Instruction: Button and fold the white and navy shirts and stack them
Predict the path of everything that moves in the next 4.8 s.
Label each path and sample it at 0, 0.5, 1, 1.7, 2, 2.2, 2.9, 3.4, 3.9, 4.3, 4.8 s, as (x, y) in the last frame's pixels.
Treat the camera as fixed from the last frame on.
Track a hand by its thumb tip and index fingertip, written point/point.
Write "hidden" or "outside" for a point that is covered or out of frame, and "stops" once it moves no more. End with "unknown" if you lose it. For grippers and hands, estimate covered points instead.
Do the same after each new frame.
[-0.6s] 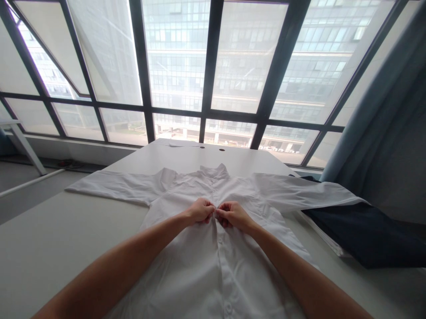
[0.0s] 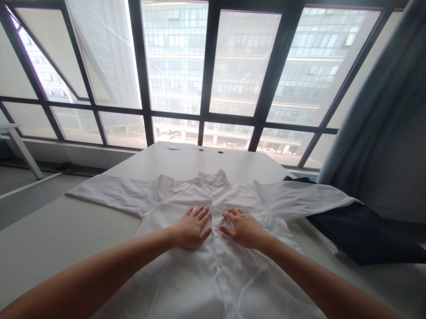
white button-up shirt: (216, 245) (213, 235) (213, 235) (215, 234) (215, 234) (214, 235) (214, 234) (214, 235) (214, 233) (214, 229) (215, 232)
left hand: (211, 226)/(214, 213) (200, 177)/(208, 174) (195, 178)/(200, 178) (202, 181)/(202, 185) (203, 179)/(201, 185) (206, 180)/(205, 178) (203, 184)/(202, 171) (204, 182)/(204, 181) (201, 176)/(202, 177) (204, 180)/(205, 183) (200, 177)/(202, 178)
right hand: (221, 224)/(222, 216) (217, 182)/(212, 175) (227, 187)/(223, 185) (219, 182)/(219, 185) (222, 175)/(229, 185) (223, 175)/(225, 181) (230, 187)/(229, 184) (230, 177)/(231, 179) unknown

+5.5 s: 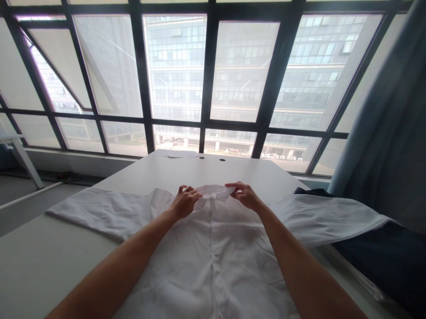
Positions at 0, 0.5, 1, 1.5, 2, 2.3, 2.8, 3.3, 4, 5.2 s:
left hand: (195, 198)/(203, 198) (196, 196)/(200, 197) (197, 195)/(196, 196) (201, 198)/(196, 197) (198, 196)/(196, 195) (198, 193)/(194, 195) (201, 191)/(198, 182) (205, 192)/(207, 190) (206, 196)/(202, 199) (173, 201)/(170, 194)
right hand: (230, 194)/(225, 186) (231, 191)/(226, 192) (230, 196)/(222, 193) (223, 193)/(220, 197) (235, 192)/(235, 190) (228, 194)/(233, 194) (228, 193)/(228, 188) (208, 193)/(210, 197) (212, 190)/(214, 198) (244, 200)/(247, 196)

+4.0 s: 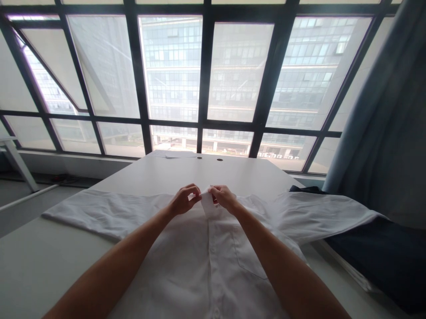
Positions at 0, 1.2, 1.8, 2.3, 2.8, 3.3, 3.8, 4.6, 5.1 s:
white button-up shirt: (212, 264) (211, 254) (211, 254) (212, 268) (214, 291) (212, 285) (212, 274) (211, 286) (214, 297)
left hand: (203, 195)/(199, 198) (170, 202)/(168, 194) (166, 191)/(164, 186) unknown
right hand: (209, 190)/(211, 198) (241, 199)/(244, 194) (228, 203)/(235, 200) (248, 230)/(253, 233) (260, 254)/(261, 264) (259, 248)/(251, 251) (256, 257)/(252, 253) (244, 281)/(237, 253) (283, 238)/(254, 252)

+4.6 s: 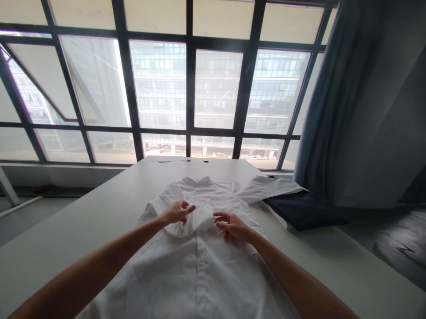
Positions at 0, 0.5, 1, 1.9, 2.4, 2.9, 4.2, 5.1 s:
white button-up shirt: (198, 237) (199, 239) (198, 234) (200, 230) (197, 239) (197, 239) (198, 242) (194, 245)
left hand: (198, 209)/(191, 213) (210, 218)/(215, 212) (182, 198)/(186, 193) (179, 191)/(178, 186) (178, 192)/(176, 187) (165, 204)/(162, 198) (167, 212)/(166, 206) (140, 243)/(154, 230)
right hand: (215, 223)/(213, 214) (238, 200)/(224, 213) (228, 234)/(225, 228) (211, 251)/(205, 226) (207, 269)/(201, 235) (201, 263)/(195, 239) (276, 162)/(278, 159) (214, 242)/(202, 229)

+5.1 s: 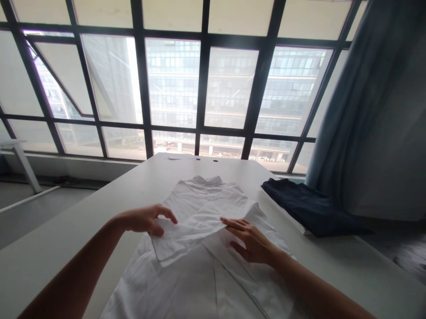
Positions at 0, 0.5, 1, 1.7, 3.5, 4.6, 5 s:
white button-up shirt: (208, 243) (207, 238) (206, 228) (204, 229) (220, 221) (213, 222) (213, 223)
left hand: (164, 237)/(174, 225) (212, 253)/(218, 236) (209, 265)/(222, 242) (208, 255)/(210, 220) (184, 209)/(185, 206) (208, 248)/(212, 227) (208, 260)/(214, 229)
right hand: (232, 242)/(219, 228) (228, 224)/(225, 219) (230, 192)/(232, 185) (223, 187)/(225, 185) (271, 226)/(269, 226) unknown

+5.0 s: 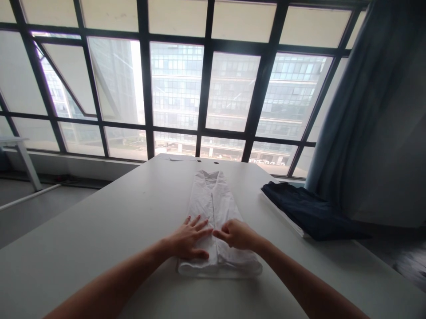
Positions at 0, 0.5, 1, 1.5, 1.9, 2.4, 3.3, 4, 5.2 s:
white button-up shirt: (214, 224) (217, 226) (218, 240) (218, 221) (218, 221) (218, 221) (218, 221) (218, 221) (226, 202)
left hand: (209, 260)/(215, 230) (212, 276)/(222, 241) (212, 238)/(214, 220) (207, 196)/(205, 190) (207, 187)/(204, 182) (236, 206)/(233, 196) (226, 216)/(229, 208) (220, 194)/(223, 192) (196, 200)/(201, 211)
right hand: (214, 234)/(219, 237) (229, 259)/(222, 231) (223, 244)/(216, 224) (215, 260)/(204, 234) (216, 260)/(203, 233) (215, 261)/(203, 233) (215, 263)/(204, 233) (215, 265)/(202, 239) (255, 207)/(247, 217)

